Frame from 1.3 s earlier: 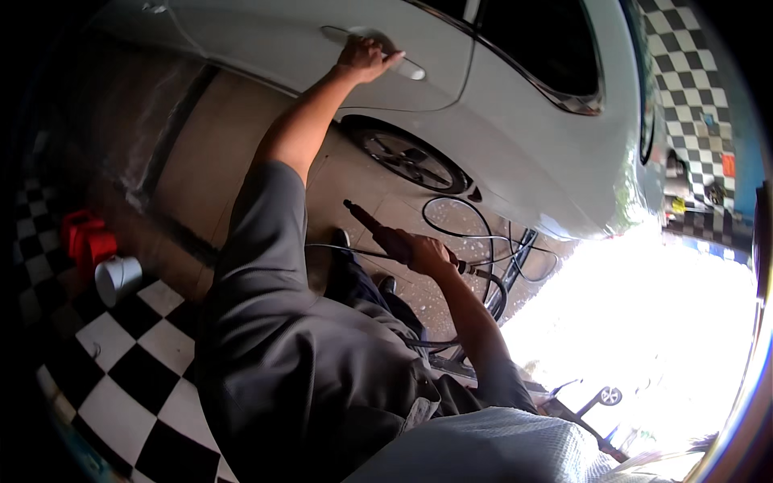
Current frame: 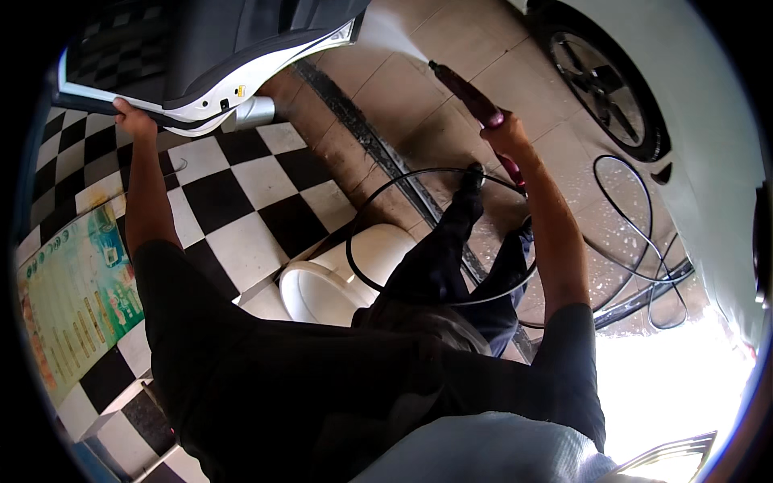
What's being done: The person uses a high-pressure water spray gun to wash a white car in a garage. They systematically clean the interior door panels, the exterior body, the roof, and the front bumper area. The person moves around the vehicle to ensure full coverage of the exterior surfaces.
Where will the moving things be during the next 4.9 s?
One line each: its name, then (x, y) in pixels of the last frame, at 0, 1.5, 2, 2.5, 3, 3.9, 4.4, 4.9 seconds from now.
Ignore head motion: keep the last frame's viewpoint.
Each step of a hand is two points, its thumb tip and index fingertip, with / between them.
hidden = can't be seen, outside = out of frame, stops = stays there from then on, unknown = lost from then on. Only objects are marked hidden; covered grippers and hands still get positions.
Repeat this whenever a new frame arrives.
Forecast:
maroon pressure spray gun: (478, 106) (300, 148) (303, 135) (422, 64) (415, 64) (425, 24) outside (469, 4)
black pressure hose: (353, 260) (354, 252) (353, 246) (356, 232) (361, 204) (374, 151) (324, 142) (323, 165)
white rear car door: (205, 54) (185, 78) (190, 72) (205, 48) (222, 20) outside (226, 4) (217, 18)
left hand: (117, 101)/(127, 99) (108, 97)/(116, 103) (109, 98)/(116, 110) (103, 108)/(109, 121) (105, 106)/(113, 114) (108, 110)/(114, 116) (111, 121)/(119, 119) (383, 194)/(376, 172)
right hand: (483, 130)/(484, 112) (323, 157)/(307, 142) (324, 145)/(311, 131) (422, 80)/(423, 77) (416, 77)/(419, 76) (428, 36)/(426, 29) outside (452, 13)/(459, 15)

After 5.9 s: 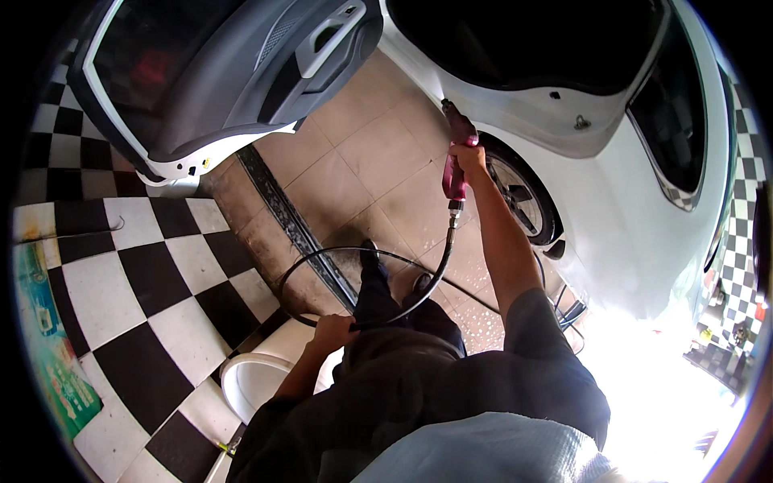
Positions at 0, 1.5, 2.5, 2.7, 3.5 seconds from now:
maroon pressure spray gun: (461, 135) (521, 306) (482, 239) (491, 187) hidden
black pressure hose: (287, 308) (370, 322) (364, 302) (368, 299) (244, 47)
white rear car door: (230, 78) (237, 46) (491, 34) stops
left hand: (360, 332)/(350, 326) (110, 144)/(117, 135) (307, 289)/(308, 280) (297, 295)/(298, 287) (167, 30)/(170, 25)
right hand: (449, 151)/(452, 151) (522, 296)/(520, 300) (468, 248)/(470, 249) (472, 200)/(478, 196) unknown

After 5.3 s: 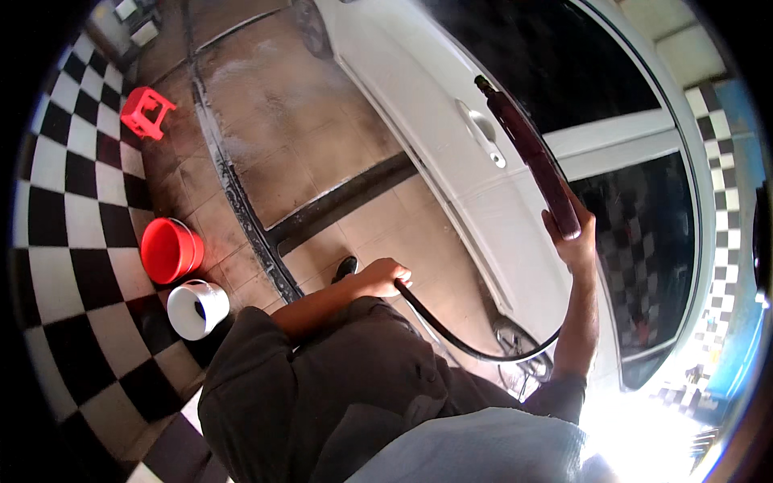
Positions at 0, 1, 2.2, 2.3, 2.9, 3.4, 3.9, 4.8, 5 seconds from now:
maroon pressure spray gun: (541, 169) (532, 281) (495, 303) (507, 331) (441, 268) (436, 277) (425, 293) (407, 262) (376, 249)
black pressure hose: (447, 336) (441, 367) (409, 336) (410, 337) (400, 338) (420, 361) (416, 383) (339, 328) (323, 323)
white front car door: (453, 85) (453, 85) (453, 85) (453, 85) (453, 85) (453, 85) (452, 100) (251, 129) (199, 130)
left hand: (406, 285)/(398, 283) (418, 326)/(416, 320) (394, 315)/(398, 310) (395, 314)/(400, 309) (368, 311)/(370, 301) (407, 189)/(402, 173) (495, 149)/(488, 135) (87, 212)/(107, 123) (38, 225)/(52, 143)
right hand: (550, 215)/(561, 179) (538, 314)/(551, 286) (496, 323)/(500, 310) (500, 343)/(505, 334) (452, 295)/(456, 272) (441, 301)/(452, 272) (423, 318)/(439, 293) (408, 278)/(404, 261) (384, 264)/(378, 252)

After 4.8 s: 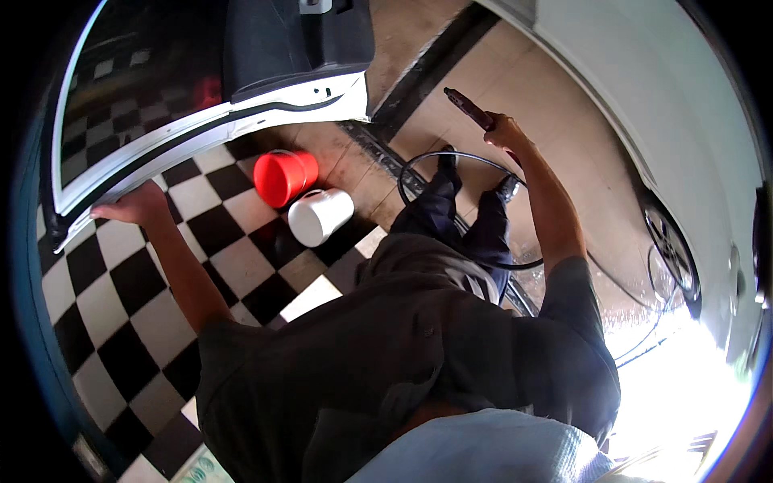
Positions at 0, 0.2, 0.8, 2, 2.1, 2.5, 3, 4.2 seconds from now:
maroon pressure spray gun: (481, 117) (440, 110) (382, 120) (353, 125) (361, 109) (380, 90) (386, 51) (386, 6)
black pressure hose: (411, 211) (391, 208) (377, 195) (370, 177) (371, 170) (381, 150) (380, 138) (376, 113)
white front car door: (223, 72) (206, 94) (175, 118) (178, 91) (178, 86) (189, 63) (189, 61) (205, 51)
left hand: (97, 223)/(94, 175) (90, 244)/(87, 202) (87, 237)/(101, 235) (90, 222)/(92, 236) (90, 223)/(93, 237) (97, 203)/(98, 217) (99, 200)/(100, 215) (115, 192)/(114, 211)
right hand: (486, 137)/(479, 116) (454, 126)/(446, 113) (394, 129)/(384, 115) (365, 137)/(360, 120) (373, 120)/(367, 105) (388, 100)/(384, 86) (392, 61)/(390, 52) (389, 17)/(390, 9)

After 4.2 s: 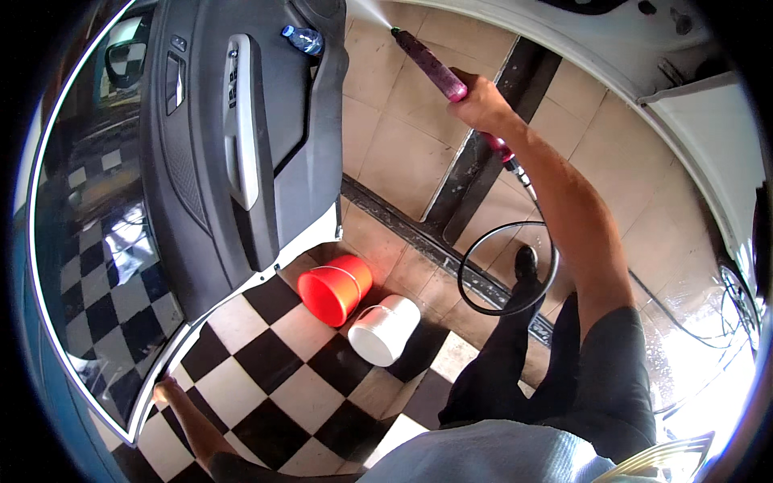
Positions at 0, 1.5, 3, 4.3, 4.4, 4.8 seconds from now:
maroon pressure spray gun: (443, 78) (461, 67) (637, 157) (684, 242) (681, 248) (636, 224)
black pressure hose: (463, 287) (480, 374) (480, 437) (477, 459) (480, 461) (487, 464)
white front car door: (187, 181) (176, 225) stops
left hand: (142, 361)/(148, 371) (468, 387)/(446, 390) (457, 446)/(429, 438) (453, 468)/(432, 454) (454, 470)/(433, 456) (455, 476)/(436, 464)
right hand: (454, 101)/(448, 83) (455, 94)/(461, 87) (621, 176)/(624, 174) (663, 257)/(664, 252) (661, 261)/(662, 257) (616, 252)/(620, 249)

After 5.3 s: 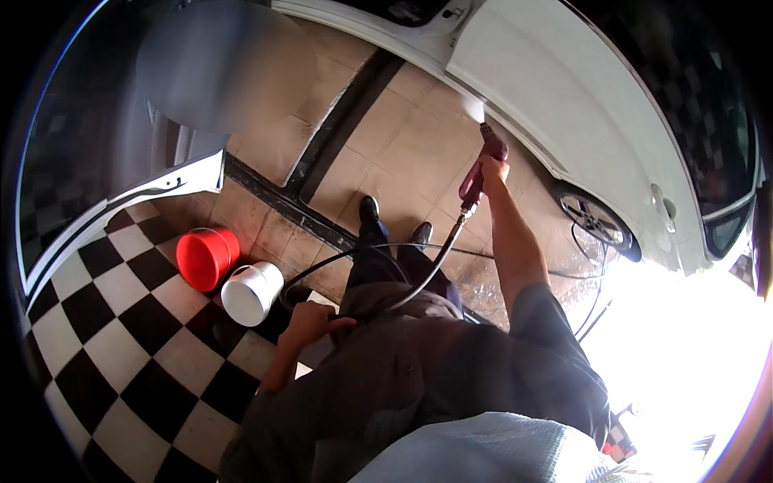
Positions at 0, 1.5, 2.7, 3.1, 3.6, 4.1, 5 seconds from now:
maroon pressure spray gun: (489, 155) (492, 164) (638, 267) (736, 220) hidden hidden outside
black pressure hose: (380, 312) (398, 270) (457, 269) (475, 255) (417, 234) (329, 168) (449, 236)
white front car door: (121, 121) (132, 113) outside stops
left hand: (353, 326)/(326, 323) (77, 250)/(79, 248) (371, 259)/(362, 246) (387, 219)/(376, 212) (324, 183)/(314, 192) (232, 134)/(229, 160) (381, 210)/(369, 215)
right hand: (479, 157)/(481, 160) (485, 161)/(487, 162) (626, 253)/(625, 250) (721, 234)/(721, 230) unknown

